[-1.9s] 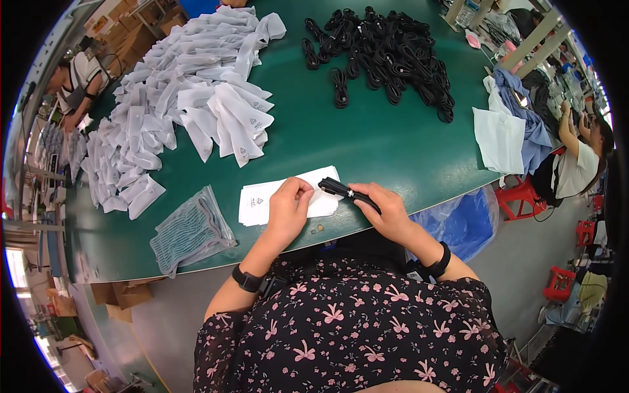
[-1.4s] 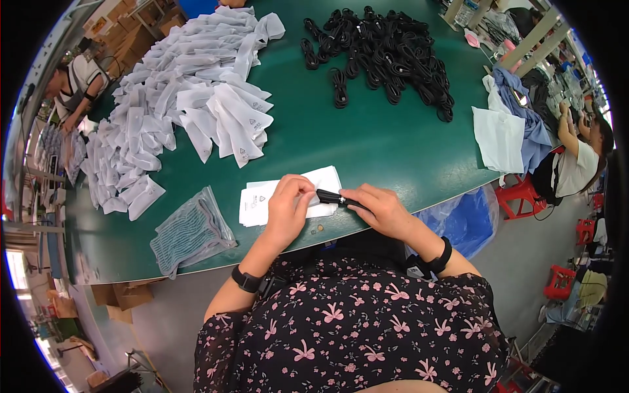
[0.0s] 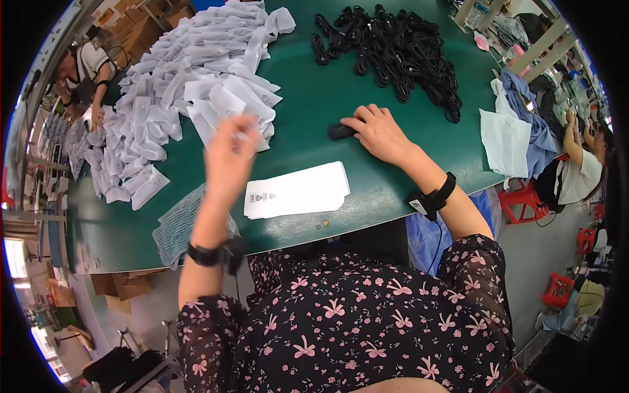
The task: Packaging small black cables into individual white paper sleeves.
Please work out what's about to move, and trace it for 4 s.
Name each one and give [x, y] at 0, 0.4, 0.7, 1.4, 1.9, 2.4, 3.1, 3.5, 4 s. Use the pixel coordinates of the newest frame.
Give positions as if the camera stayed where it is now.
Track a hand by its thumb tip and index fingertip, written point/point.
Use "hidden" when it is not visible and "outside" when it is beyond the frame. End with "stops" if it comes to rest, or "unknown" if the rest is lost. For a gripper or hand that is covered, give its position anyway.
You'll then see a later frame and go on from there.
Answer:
coiled black cable: [350, 129] [348, 161] [342, 188] [344, 198] [328, 185] hidden hidden hidden hidden
white paper sleeve: [297, 190] [294, 193] [294, 192] [291, 191] [299, 189] [272, 136] [246, 103] stops
bunch of coiled black cables: [438, 88] [438, 88] [438, 88] [438, 88] [438, 88] [439, 76] [377, 102] [383, 110] [383, 110]
coiled black cable: hidden hidden hidden hidden hidden hidden [352, 110] [344, 151] [361, 181]
left hand: [254, 139]/[252, 126] [315, 198]/[311, 193] [310, 193]/[307, 191] [311, 192]/[310, 190] [310, 176]/[309, 178] [254, 108]/[267, 105] [308, 190]/[307, 178] [322, 199]/[319, 191] [326, 198]/[325, 189]
right hand: [358, 132]/[347, 116] [352, 172]/[343, 151] [352, 194]/[341, 177] [346, 184]/[338, 194] [336, 188]/[326, 176] [425, 83]/[435, 71] [366, 117]/[372, 102] [365, 158]/[362, 148] [379, 191]/[377, 180]

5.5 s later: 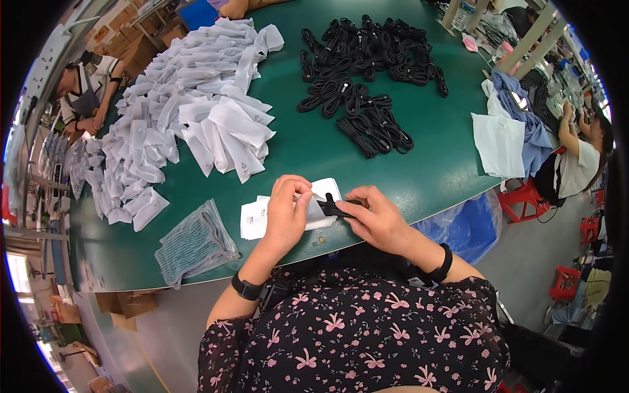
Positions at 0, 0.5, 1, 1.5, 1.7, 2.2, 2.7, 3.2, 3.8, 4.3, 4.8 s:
coiled black cable: [339, 207] [340, 212] [336, 212] [330, 197] hidden hidden hidden hidden hidden hidden hidden
white paper sleeve: [293, 206] [297, 205] [301, 204] [314, 199] [278, 153] [240, 125] [240, 125] [240, 125] hidden hidden hidden
coiled black cable: [357, 138] [357, 138] [357, 138] [357, 138] [357, 138] [355, 150] [352, 197] [353, 209] [246, 132] hidden hidden
white paper sleeve: hidden hidden hidden hidden [292, 208] [292, 208] [292, 208] [296, 203] [244, 161] [263, 156] [232, 130]
left hand: [307, 193]/[306, 193] [315, 197]/[314, 197] [324, 201]/[322, 203] [312, 170]/[316, 178] [246, 118]/[259, 121] [317, 208]/[315, 197] [313, 204]/[309, 201] [323, 210]/[322, 209] [237, 140]/[241, 139] [256, 140]/[261, 140] [219, 121]/[218, 111]
right hand: [351, 218]/[344, 203] [350, 223]/[349, 213] [347, 224]/[343, 214] [334, 204]/[332, 190] [343, 165]/[343, 148] [370, 158]/[376, 152] [370, 208]/[373, 200] [357, 220]/[358, 209] [366, 157]/[366, 142] [343, 175]/[340, 150] [327, 142]/[328, 128]

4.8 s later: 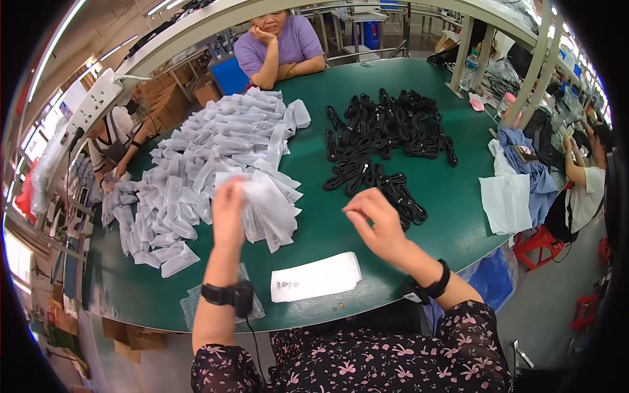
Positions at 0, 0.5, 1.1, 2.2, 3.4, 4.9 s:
bunch of filled white sleeves: [257, 203] [250, 199] [198, 193] stops
coiled black cable: hidden [389, 209] [394, 218] [369, 267] [357, 274] hidden
white paper sleeve: [314, 277] [314, 277] [314, 277] [314, 276] [312, 276] [268, 216]
coiled black cable: hidden hidden hidden [393, 222] [393, 222] [385, 233]
left hand: [255, 196]/[253, 185] [277, 230]/[282, 213] [219, 214]/[221, 199] [342, 282]/[340, 274] [326, 280]/[323, 276] [341, 281]/[339, 273]
right hand: [348, 221]/[349, 208] [389, 225]/[393, 198] [399, 228]/[402, 214] [371, 275]/[367, 252] [362, 282]/[354, 262] [393, 241]/[393, 224]

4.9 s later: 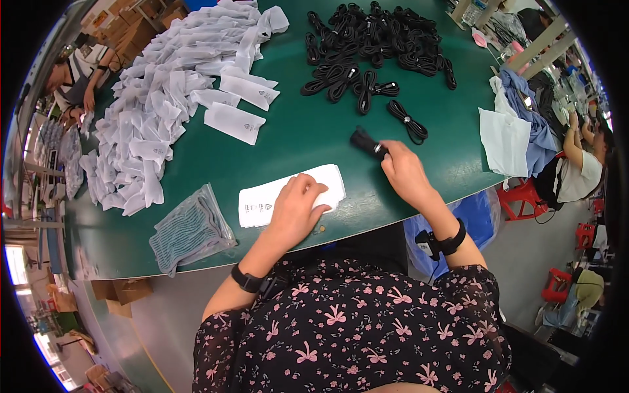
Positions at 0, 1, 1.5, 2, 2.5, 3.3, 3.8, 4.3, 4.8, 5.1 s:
coiled black cable: [374, 147] [351, 197] [344, 191] [350, 201] [344, 185] hidden hidden hidden hidden hidden
white paper sleeve: [291, 195] [291, 194] [290, 195] [294, 187] [313, 184] [227, 116] stops
coiled black cable: [407, 121] [407, 121] [407, 121] [407, 121] [407, 121] [397, 132] [337, 194] [332, 189] [328, 161] hidden
white paper sleeve: hidden hidden hidden hidden hidden [291, 195] [290, 195] [293, 186] [306, 177] [279, 133]
left hand: [322, 200]/[320, 191] [314, 192]/[311, 192] [311, 191]/[308, 188] [323, 202]/[323, 199] [321, 177]/[316, 178] [309, 199]/[308, 191] [307, 195]/[302, 193] [311, 187]/[308, 185] [304, 159]/[303, 162] [248, 112]/[251, 110]
right hand: [381, 158]/[383, 139] [365, 207]/[349, 187] [355, 204]/[339, 184] [347, 208]/[340, 188] [338, 191]/[334, 170] [402, 145]/[403, 131] [353, 199]/[346, 186] [335, 198]/[325, 183] [326, 173]/[322, 148] [328, 136]/[324, 107]

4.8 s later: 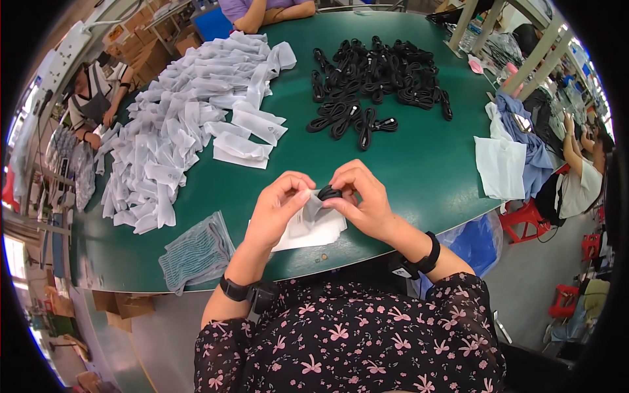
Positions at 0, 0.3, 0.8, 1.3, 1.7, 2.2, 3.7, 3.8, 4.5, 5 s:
white paper sleeve: [309, 209] [284, 168] [278, 144] stops
coiled black cable: [367, 129] [367, 129] [371, 141] [351, 215] [342, 231] [331, 223] hidden hidden hidden hidden
white paper sleeve: hidden [295, 226] [295, 226] [295, 226] [296, 225] [307, 227] [256, 163] stops
coiled black cable: [381, 125] [381, 125] [381, 125] [381, 125] [381, 125] [381, 125] [353, 221] [352, 221] [347, 232] [346, 211]
white paper sleeve: hidden hidden hidden hidden hidden hidden [296, 232] [295, 232] [294, 224] [302, 213]
left hand: [307, 193]/[306, 196] [256, 149]/[259, 146] [318, 231]/[318, 222] [319, 229]/[316, 227] [311, 224]/[309, 221] [316, 221]/[314, 219] [316, 225]/[315, 220] [318, 226]/[317, 221] [319, 229]/[319, 227] [320, 221]/[320, 217]
right hand: [326, 206]/[323, 183] [328, 172]/[325, 145] [369, 158]/[374, 135] [358, 225]/[354, 206] [354, 237]/[346, 220] [337, 235]/[332, 219] [355, 230]/[350, 204] [354, 230]/[349, 204] [347, 239]/[339, 223] [335, 215]/[336, 205]

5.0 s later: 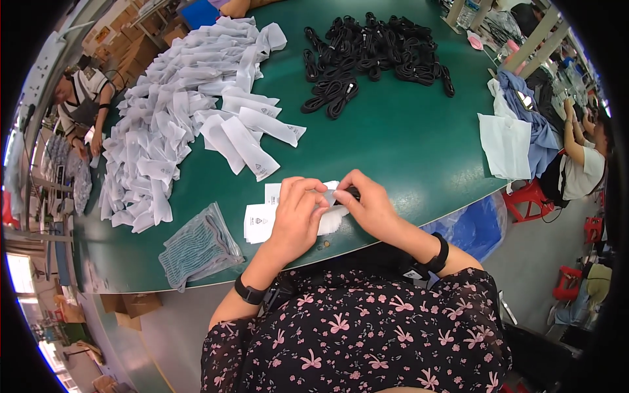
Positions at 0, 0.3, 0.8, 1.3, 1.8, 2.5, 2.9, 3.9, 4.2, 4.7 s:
coiled black cable: [347, 195] [328, 191] hidden hidden hidden hidden hidden hidden hidden hidden
white paper sleeve: [301, 198] [304, 202] [245, 141] [263, 139] [263, 139] hidden hidden hidden hidden hidden
coiled black cable: [342, 100] [342, 100] [347, 111] [345, 175] [340, 216] hidden hidden hidden hidden hidden
white paper sleeve: hidden hidden [293, 212] [296, 212] [293, 210] [270, 151] [254, 130] stops
coiled black cable: [318, 102] [318, 102] [318, 102] [318, 102] [318, 102] [318, 102] [332, 118] [351, 214] [332, 207] [285, 172]
white paper sleeve: hidden hidden hidden hidden hidden [294, 213] [294, 213] [299, 222] [300, 212] [282, 178]
left hand: [320, 207]/[320, 202] [309, 189]/[304, 186] [222, 133]/[219, 125] [315, 217]/[312, 213] [314, 212]/[311, 211] [253, 142]/[258, 139] [316, 215]/[313, 201] [322, 211]/[320, 209] [317, 205]/[313, 202] [273, 159]/[275, 161]
right hand: [336, 199]/[336, 188] [328, 199]/[323, 185] [357, 114]/[345, 103] [348, 186]/[341, 172] [350, 221]/[339, 207] [326, 122]/[315, 104] [342, 126]/[335, 113] [350, 216]/[342, 201] [338, 212]/[333, 203] [316, 153]/[313, 141]

